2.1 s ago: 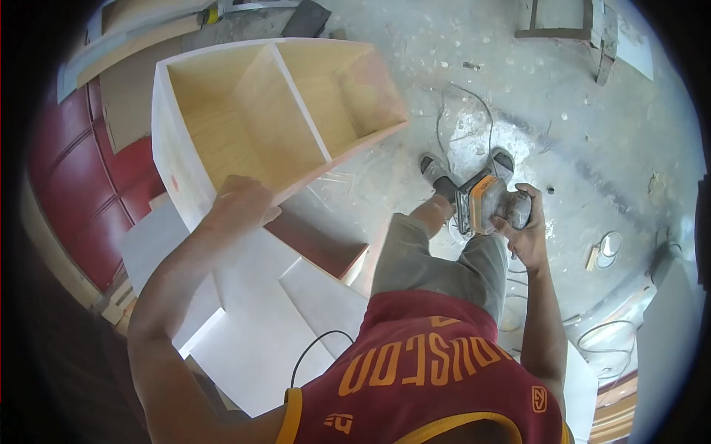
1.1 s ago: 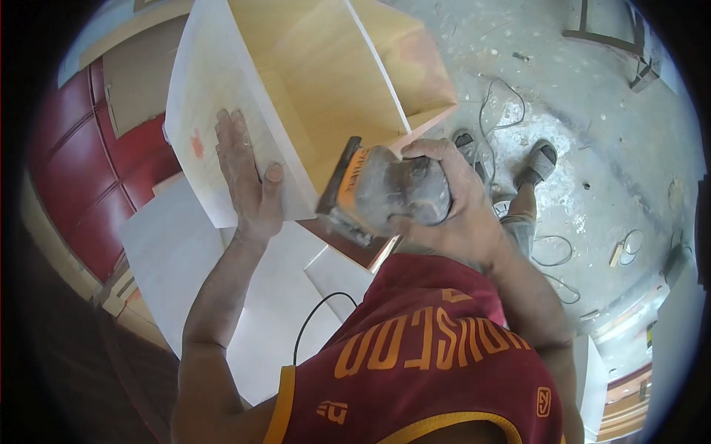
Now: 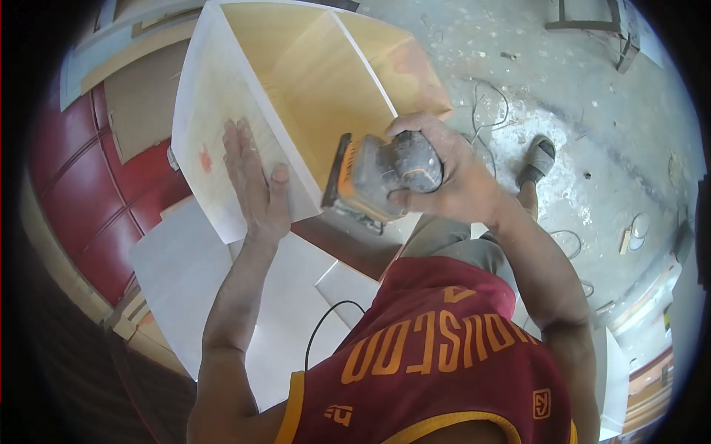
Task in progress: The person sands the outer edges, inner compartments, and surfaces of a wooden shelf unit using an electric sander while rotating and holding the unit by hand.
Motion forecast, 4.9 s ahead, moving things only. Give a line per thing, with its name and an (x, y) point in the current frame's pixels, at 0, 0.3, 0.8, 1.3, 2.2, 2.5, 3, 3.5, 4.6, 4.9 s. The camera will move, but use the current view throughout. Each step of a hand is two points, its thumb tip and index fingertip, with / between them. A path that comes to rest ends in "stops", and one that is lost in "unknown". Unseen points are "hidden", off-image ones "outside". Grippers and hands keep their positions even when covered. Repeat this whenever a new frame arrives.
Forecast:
wooden shelf unit: hidden hidden hidden (277, 106) (281, 85) (281, 100) (304, 120) (313, 136) (364, 112) (352, 95)
orange and gray electric sander: (378, 178) (383, 182) (364, 171) (327, 118) (337, 124) (350, 107) (390, 176) (434, 161) (453, 149) (443, 144)
right hand: (400, 198)/(392, 134) (403, 201)/(397, 138) (386, 191)/(382, 126) (351, 133)/(339, 68) (360, 141)/(342, 74) (375, 126)/(367, 59) (403, 190)/(416, 133) (435, 172)/(476, 146) (461, 157)/(480, 137) (452, 146)/(461, 121)

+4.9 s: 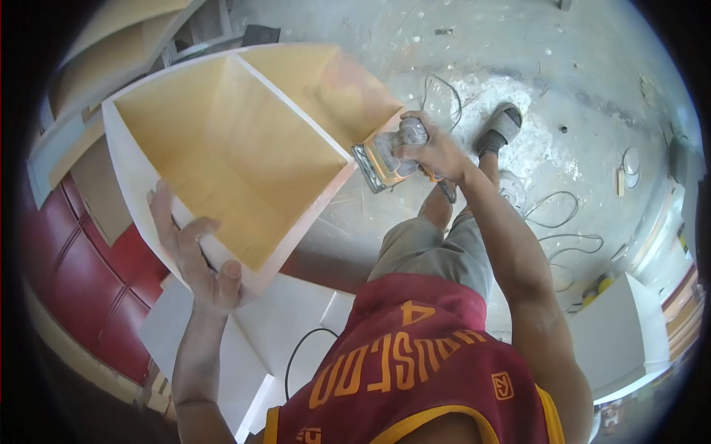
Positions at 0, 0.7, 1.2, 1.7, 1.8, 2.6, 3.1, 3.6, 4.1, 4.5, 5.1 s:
wooden shelf unit: (242, 155) (252, 150) (255, 149) (253, 148) (251, 147) (252, 146) (245, 144) (248, 140) (245, 143) (236, 148) (228, 155)
orange and gray electric sander: (389, 155) (380, 157) (372, 168) (376, 158) (376, 157) (381, 174) (371, 176) (359, 203) (359, 190) (337, 194) (340, 191)
right hand: (398, 155)/(403, 122) (390, 158)/(391, 123) (386, 166)/(384, 126) (388, 163)/(383, 122) (391, 166)/(382, 126) (409, 189)/(381, 153) (402, 188)/(371, 154) (397, 219)/(357, 184) (393, 214)/(359, 168) (361, 223)/(337, 168) (353, 197)/(363, 145)

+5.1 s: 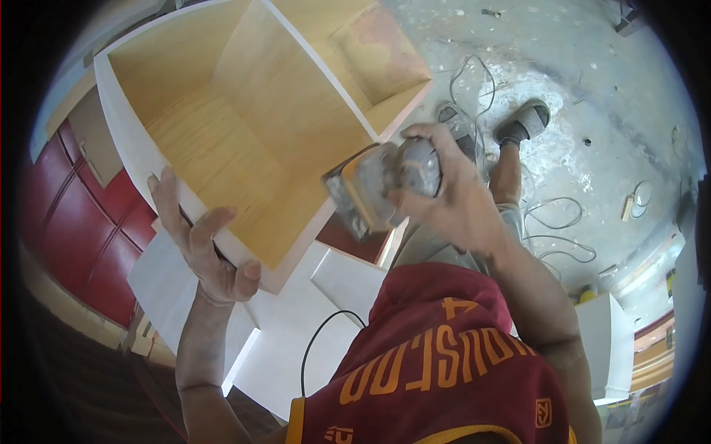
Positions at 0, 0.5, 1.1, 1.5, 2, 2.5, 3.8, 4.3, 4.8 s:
wooden shelf unit: (251, 128) (255, 123) (266, 114) (271, 109) (268, 108) (265, 107) (247, 118) (256, 111) (264, 104)
orange and gray electric sander: (378, 184) (377, 196) (385, 186) (398, 176) (403, 173) (403, 186) (356, 219) (415, 134) (404, 145)
right hand: (392, 195)/(410, 135) (396, 201)/(411, 143) (403, 194)/(416, 138) (418, 181)/(429, 133) (423, 185)/(426, 134) (426, 208)/(407, 155) (393, 257)/(359, 202) (431, 133)/(436, 105) (424, 144)/(426, 105)

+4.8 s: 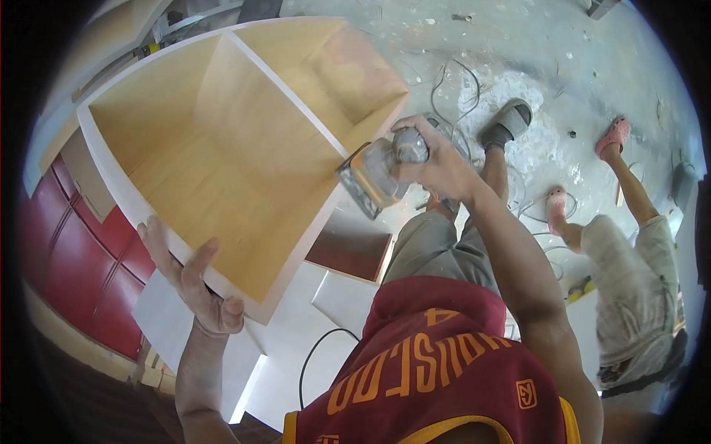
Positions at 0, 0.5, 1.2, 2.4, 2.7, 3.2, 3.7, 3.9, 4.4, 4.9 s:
wooden shelf unit: (235, 153) (181, 176) (175, 238) (220, 262) (216, 263) (214, 269) (218, 273) (221, 278) (222, 274) hidden
orange and gray electric sander: (380, 171) (335, 231) (342, 269) (315, 258) (320, 263) (295, 288) (295, 291) (298, 286) (314, 248) (327, 223)
left hand: (233, 302)/(207, 237) (234, 301)/(189, 241) (248, 312)/(212, 279) (241, 307)/(193, 269) (241, 308)/(192, 268) (246, 307)/(196, 268) (250, 301)/(197, 266) stops
right hand: (399, 168)/(398, 127) (362, 239)/(354, 172) (360, 276)/(353, 229) (307, 249)/(293, 217) (319, 259)/(311, 224) (285, 282)/(277, 247) (273, 285)/(274, 240) (260, 279)/(263, 235) (298, 242)/(292, 208) (315, 217)/(302, 193)

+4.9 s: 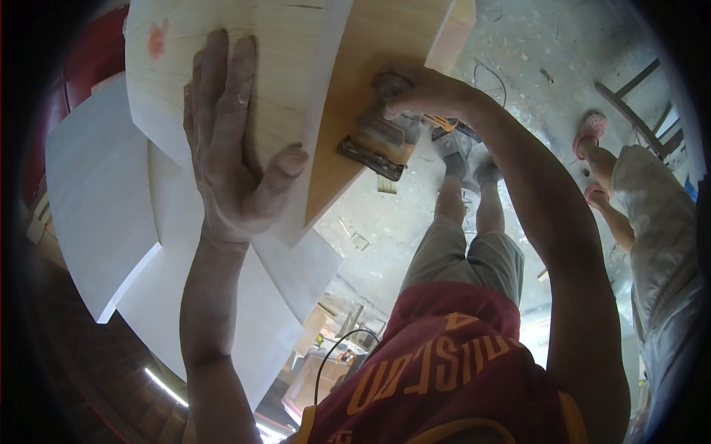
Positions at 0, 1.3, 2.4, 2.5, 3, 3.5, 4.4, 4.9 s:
wooden shelf unit: hidden (308, 42) (270, 16) (276, 17) (313, 26) (350, 40) (340, 30) (326, 34)
orange and gray electric sander: (383, 131) outside (396, 17) (398, 60) (411, 96) (497, 171) (443, 125) (437, 130)
right hand: (385, 116)/(374, 84) (433, 10)/outside (414, 37)/(374, 1) (397, 80)/(359, 47) (400, 124)/(364, 93) (506, 187)/(541, 164) (450, 129)/(461, 121) (444, 137)/(458, 127)

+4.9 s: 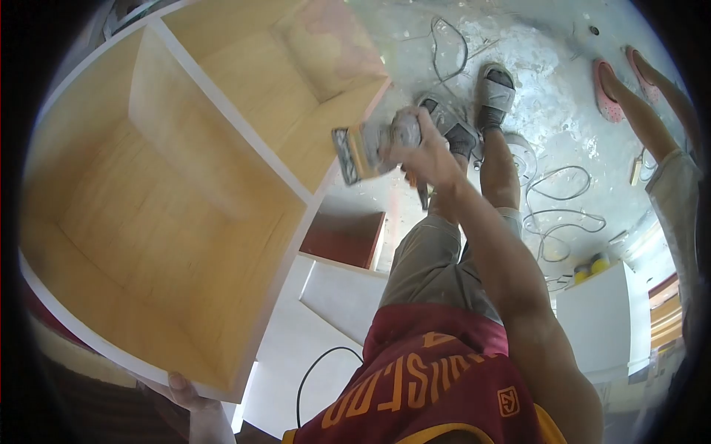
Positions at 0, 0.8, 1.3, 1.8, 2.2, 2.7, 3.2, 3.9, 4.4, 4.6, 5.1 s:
wooden shelf unit: (194, 180) (191, 172) (171, 173) (127, 206) (191, 167) (193, 160) (189, 153) (189, 156) (189, 161) (186, 164) (191, 172)
orange and gray electric sander: (373, 149) (370, 153) (369, 159) (365, 192) (372, 140) (379, 134) (386, 124) (385, 114) (376, 141) (361, 185) (363, 113)
left hand: (183, 385)/(154, 348) (182, 384)/(147, 339) (191, 384)/(139, 324) (190, 387)/(120, 331) (177, 385)/(130, 320) (176, 383)/(144, 323) (170, 379)/(157, 329) (175, 381)/(173, 344) (178, 380)/(181, 350) (175, 380)/(174, 349) (178, 386)/(179, 351)
right hand: (383, 154)/(399, 119) (380, 157)/(397, 124) (378, 166)/(396, 125) (373, 207)/(386, 154) (382, 146)/(397, 117) (385, 140)/(403, 109) (389, 127)/(407, 104) (390, 109)/(406, 90) (385, 148)/(403, 117) (374, 191)/(393, 148) (361, 102)/(366, 71)

